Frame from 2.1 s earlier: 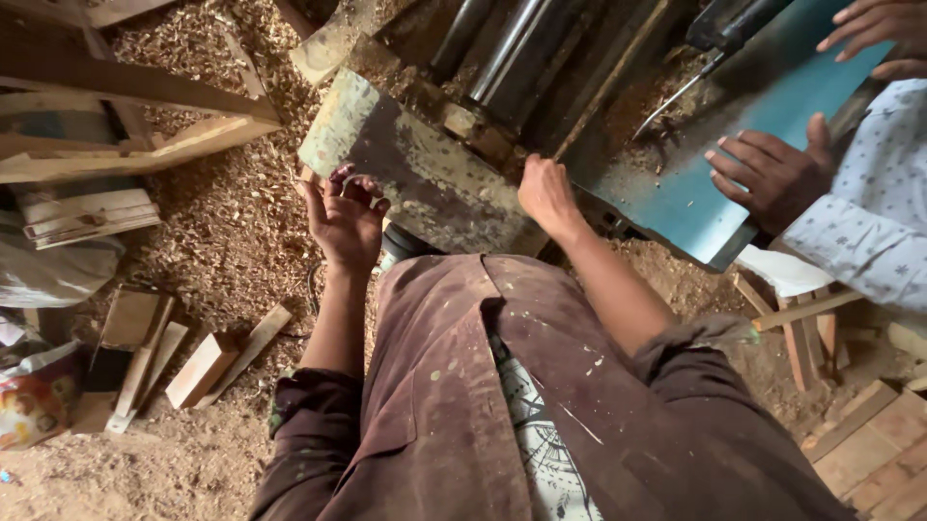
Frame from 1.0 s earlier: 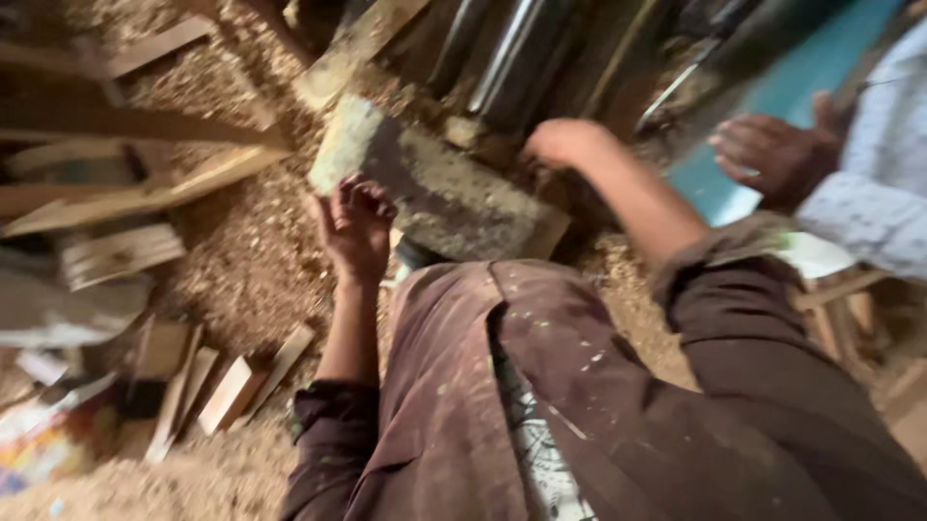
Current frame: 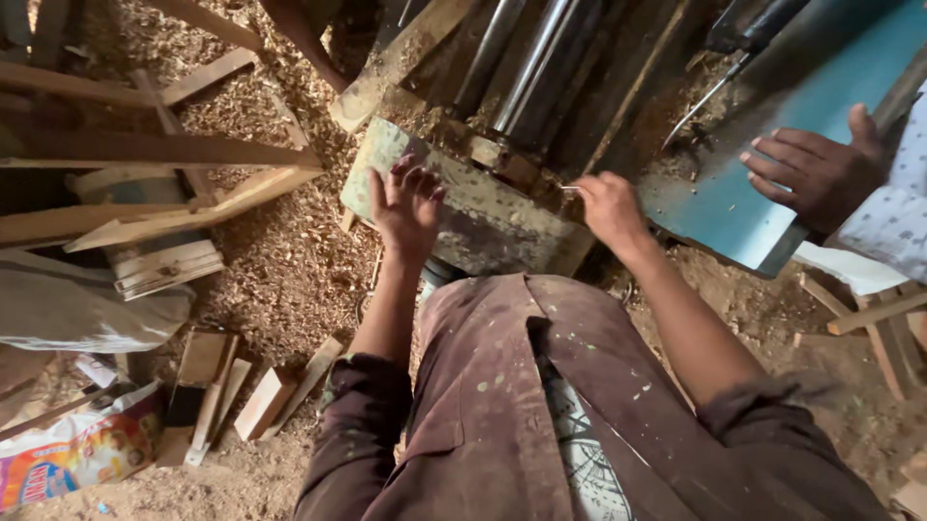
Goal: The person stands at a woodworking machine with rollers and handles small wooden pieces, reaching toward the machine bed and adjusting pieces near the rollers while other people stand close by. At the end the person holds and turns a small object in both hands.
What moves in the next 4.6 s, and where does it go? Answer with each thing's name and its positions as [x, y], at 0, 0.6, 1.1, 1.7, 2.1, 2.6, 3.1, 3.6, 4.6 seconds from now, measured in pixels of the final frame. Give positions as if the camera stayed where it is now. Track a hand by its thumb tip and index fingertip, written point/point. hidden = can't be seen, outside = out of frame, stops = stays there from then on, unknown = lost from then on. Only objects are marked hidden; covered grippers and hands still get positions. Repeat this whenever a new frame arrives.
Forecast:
small thin metal pin: [569, 188] hidden hidden hidden [568, 183] [547, 180] [524, 177] [497, 174] hidden
left hand: [368, 169]/[412, 157] [373, 191]/[414, 176] [370, 198]/[416, 181] [370, 195]/[414, 178] [369, 193]/[415, 178] [368, 193]/[413, 175] [373, 186]/[418, 173] [423, 138]/[459, 129] [343, 155]/[389, 128]
right hand: [581, 187]/[581, 185] [571, 180]/[549, 167] [552, 183]/[554, 185] [566, 172]/[562, 178] [570, 181]/[569, 179] [558, 177]/[559, 175] [564, 164]/[549, 161] [502, 176]/[508, 168] [586, 54]/[582, 42]

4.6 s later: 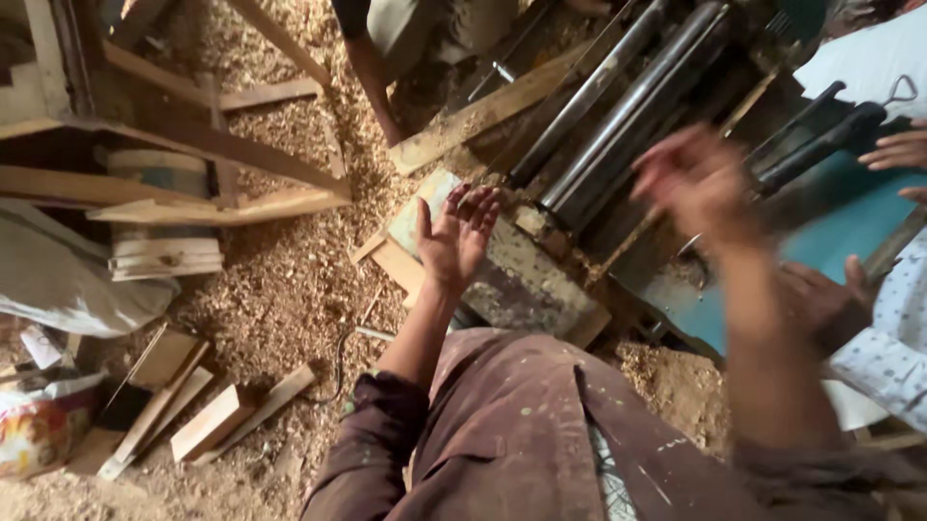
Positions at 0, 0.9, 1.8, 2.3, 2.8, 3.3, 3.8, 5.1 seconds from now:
left hand: [416, 200]/[463, 188] [439, 216]/[452, 207] [443, 229]/[459, 230] [436, 245]/[458, 249] [423, 268]/[446, 268] [435, 248]/[456, 251] [427, 246]/[447, 249] [410, 256]/[432, 255]
right hand: [656, 175]/[657, 165] [721, 180]/[710, 165] [584, 261]/[588, 264] [588, 273]/[588, 274] [593, 278]/[591, 278] [587, 273]/[582, 268] [579, 261]/[578, 255] [580, 269]/[581, 262]

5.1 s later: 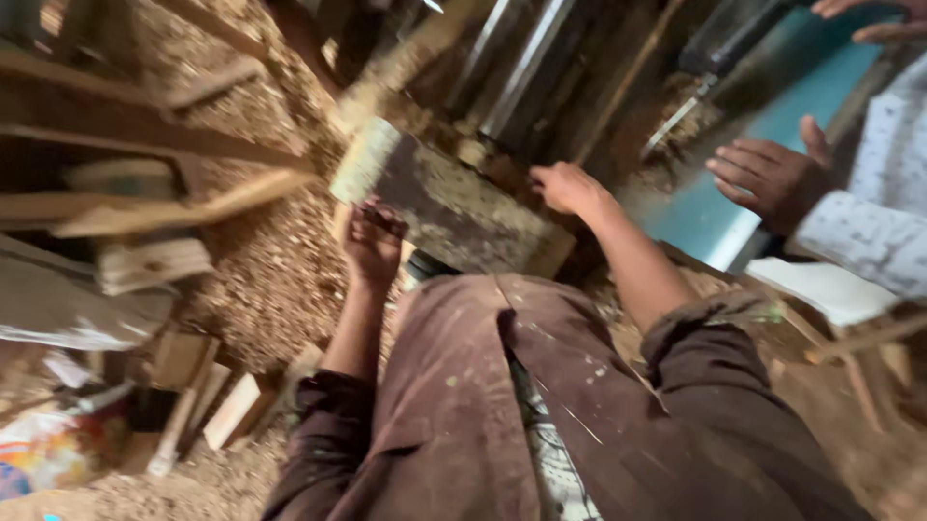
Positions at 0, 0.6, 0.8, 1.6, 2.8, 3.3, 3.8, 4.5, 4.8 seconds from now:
small thin metal pin: hidden [541, 182] [534, 183] [501, 189] hidden hidden [538, 179] [538, 170] [540, 168]
left hand: [349, 204]/[371, 200] [360, 209]/[385, 206] [363, 208]/[386, 205] [432, 156]/[470, 147] [383, 191]/[428, 182] [382, 188]/[427, 182] [404, 179]/[441, 179] [399, 184]/[435, 183] [398, 164]/[444, 147]
right hand: [534, 189]/[534, 182] [541, 183]/[549, 179] [533, 179]/[541, 174] [507, 190]/[509, 187] [551, 185]/[552, 183] [546, 178]/[547, 178] [555, 188]/[544, 176] [530, 177]/[533, 168] [495, 188]/[512, 193]

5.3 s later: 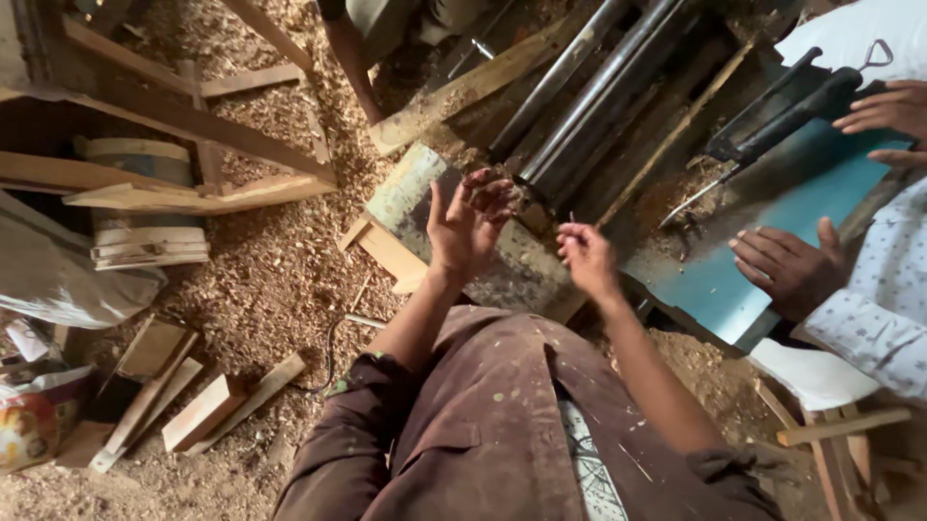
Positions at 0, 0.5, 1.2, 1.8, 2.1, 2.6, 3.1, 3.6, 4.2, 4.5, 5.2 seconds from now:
left hand: [433, 182]/[485, 172] [407, 214]/[458, 209] [398, 212]/[456, 214] [393, 214]/[452, 215] [395, 214]/[452, 215] [397, 212]/[452, 215] [399, 208]/[454, 211] [412, 205]/[464, 205] [407, 206]/[460, 207] stops
right hand: [564, 237]/[560, 229] [576, 241]/[574, 240] [556, 240]/[555, 229] [542, 233]/[545, 233] [551, 236]/[552, 234] [551, 228]/[555, 228] [554, 237]/[551, 232] [554, 232]/[551, 225] [555, 234]/[550, 233] [556, 221]/[556, 223] [550, 233]/[544, 229]

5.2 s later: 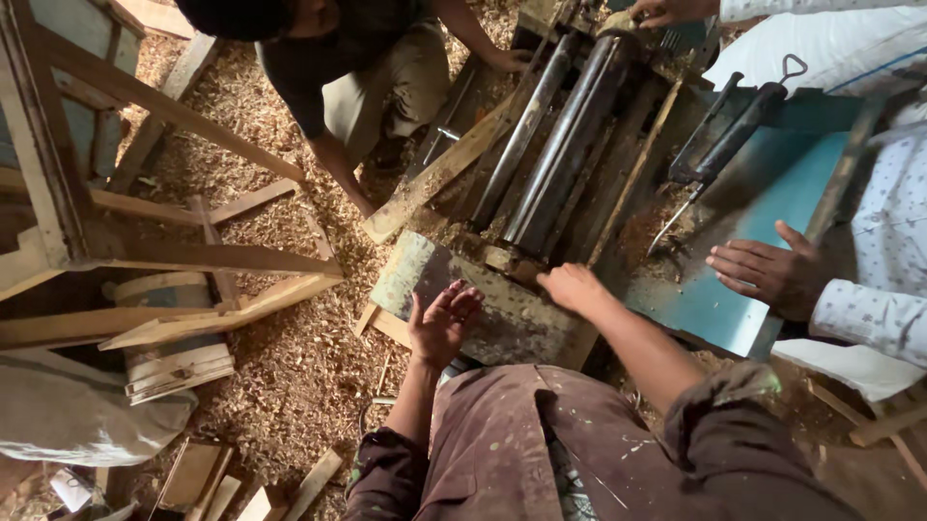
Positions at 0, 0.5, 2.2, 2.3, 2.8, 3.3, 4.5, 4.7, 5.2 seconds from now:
small thin metal pin: hidden hidden hidden hidden [584, 317] [573, 334] [576, 310] [558, 298] hidden
left hand: [412, 291]/[460, 283] [412, 299]/[461, 289] [494, 297]/[499, 290] [481, 277]/[488, 278] [529, 276]/[540, 280] [522, 309]/[537, 313] [465, 347]/[480, 348] [452, 352]/[466, 350] [453, 341]/[468, 341]
right hand: [552, 285]/[546, 283] [564, 290]/[561, 287] [528, 312]/[529, 307] [535, 309]/[535, 306] [586, 333]/[589, 322] [577, 349]/[579, 337] [584, 313]/[585, 312] [568, 302]/[566, 301] [545, 295]/[548, 296]

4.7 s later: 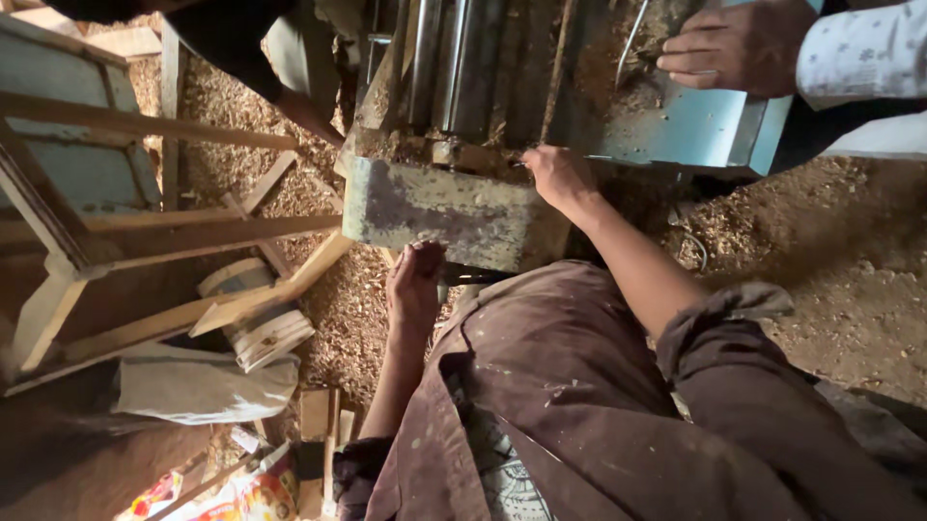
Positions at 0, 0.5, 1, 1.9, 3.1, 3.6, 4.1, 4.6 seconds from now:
left hand: [408, 253]/[424, 247] [405, 242]/[421, 238] [385, 243]/[402, 241] [385, 239]/[402, 235] [364, 235]/[378, 234] [361, 242]/[375, 238] [357, 244]/[374, 240] [361, 260]/[379, 256]
right hand: [529, 164]/[528, 164] [505, 165]/[510, 165] [507, 160]/[512, 162] [513, 152]/[519, 157] [515, 152]/[521, 152] [522, 154]/[529, 155] [504, 145]/[499, 133] [516, 135]/[514, 128]

